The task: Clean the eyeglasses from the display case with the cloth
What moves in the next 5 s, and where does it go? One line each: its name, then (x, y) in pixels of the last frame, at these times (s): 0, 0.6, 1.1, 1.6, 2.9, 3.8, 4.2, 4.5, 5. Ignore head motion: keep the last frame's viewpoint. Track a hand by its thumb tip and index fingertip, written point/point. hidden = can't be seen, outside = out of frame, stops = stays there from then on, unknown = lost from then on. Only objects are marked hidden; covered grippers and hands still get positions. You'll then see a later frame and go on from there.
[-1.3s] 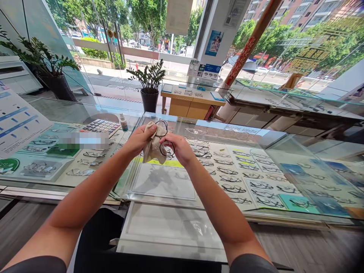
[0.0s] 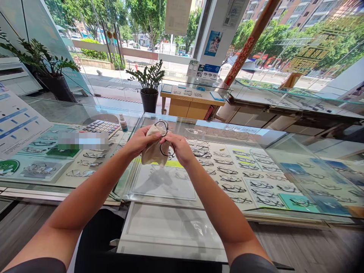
left hand: (164, 134)/(161, 134) (162, 132)/(159, 135) (159, 126)/(156, 135) (162, 132)/(156, 137) (164, 133)/(161, 134) (159, 126)/(158, 137) (162, 131)/(158, 136) (164, 136)/(161, 134) (159, 126)/(159, 135)
right hand: (165, 137)/(161, 143) (162, 138)/(160, 146) (159, 141)/(158, 150) (158, 142)/(158, 150) (165, 136)/(162, 143) (160, 141)/(158, 150) (160, 142)/(158, 150) (161, 139)/(161, 148) (162, 139)/(160, 147)

